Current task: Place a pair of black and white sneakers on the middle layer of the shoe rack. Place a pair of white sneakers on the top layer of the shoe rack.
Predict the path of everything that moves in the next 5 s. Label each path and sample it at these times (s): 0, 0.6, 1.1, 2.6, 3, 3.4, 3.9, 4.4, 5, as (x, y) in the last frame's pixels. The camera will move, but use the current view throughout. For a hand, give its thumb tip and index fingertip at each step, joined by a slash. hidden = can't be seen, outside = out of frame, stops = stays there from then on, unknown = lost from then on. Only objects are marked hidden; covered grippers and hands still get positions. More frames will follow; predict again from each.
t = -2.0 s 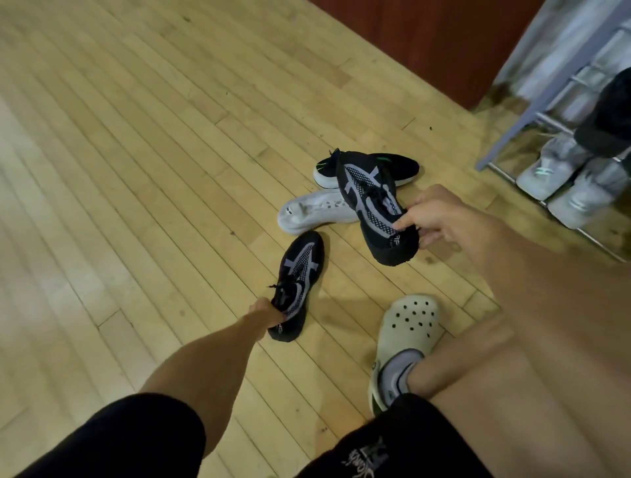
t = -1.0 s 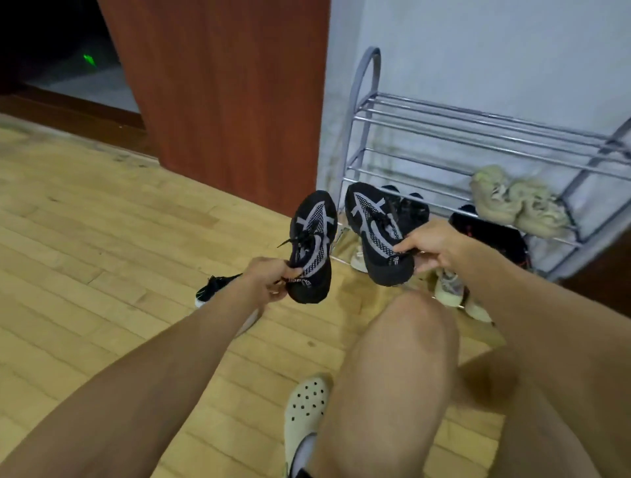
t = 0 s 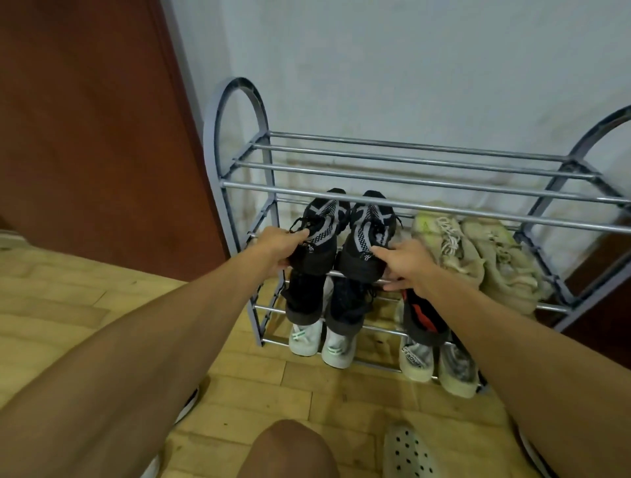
white sneaker: outside outside outside (122, 472) outside outside outside outside outside
left hand: (310, 232)/(303, 242) (102, 426)/(110, 420) outside outside/(174, 429) outside/(542, 465) outside outside outside outside
right hand: (371, 248)/(376, 252) (193, 400)/(207, 386) (136, 468)/(148, 461) (198, 446)/(219, 402) (612, 470)/(580, 434) outside outside outside outside

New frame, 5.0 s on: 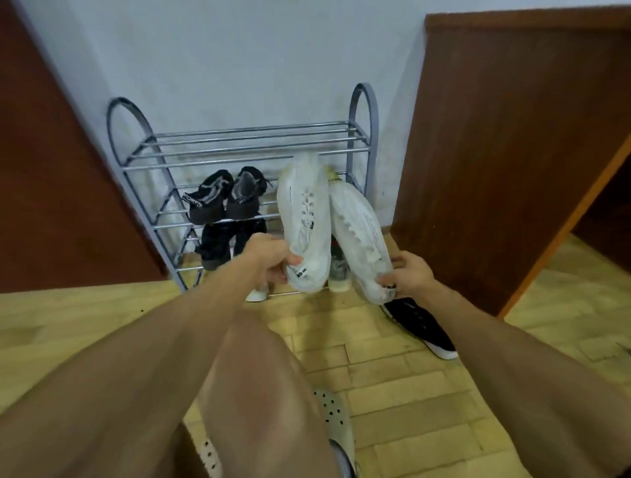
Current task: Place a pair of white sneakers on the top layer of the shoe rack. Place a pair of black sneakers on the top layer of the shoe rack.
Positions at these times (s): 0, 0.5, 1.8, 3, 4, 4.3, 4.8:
white sneaker: (305, 222) (280, 126) (284, 134) stops
white sneaker: (361, 239) (329, 118) (326, 131) stops
black sneaker with green accents: (421, 326) (421, 326) (421, 326) (406, 331) (176, 222) (96, 279) (111, 332)
black sneaker with green accents: (111, 379) (111, 379) (111, 379) (111, 379) (111, 379) (111, 379) (95, 399)
left hand: (302, 265)/(299, 258) (280, 146)/(275, 143) (381, 239)/(378, 240) (369, 329)/(370, 327) (185, 264)/(187, 262) (96, 314)/(102, 318) (46, 412)/(48, 391)
right hand: (373, 283)/(384, 264) (335, 130)/(345, 132) (400, 245)/(399, 248) (402, 362)/(407, 362) (197, 250)/(206, 247) (125, 296)/(138, 288) (128, 347)/(134, 341)

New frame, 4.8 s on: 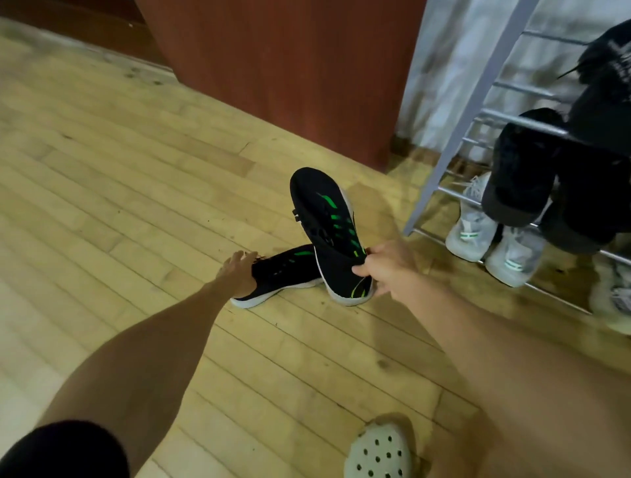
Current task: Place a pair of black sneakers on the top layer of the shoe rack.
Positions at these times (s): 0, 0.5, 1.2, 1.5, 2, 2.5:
black sneaker with green accents: (331, 235) (362, 260) (393, 251) hidden hidden hidden
black sneaker with green accents: (281, 274) (295, 294) (275, 266) (417, 7) hidden hidden
left hand: (250, 281)/(254, 254) (288, 331)/(265, 318) (293, 297)/(292, 296) (368, 162)/(363, 151) outside outside
right hand: (348, 273)/(354, 267) (376, 293)/(383, 287) (428, 278)/(434, 257) outside outside outside

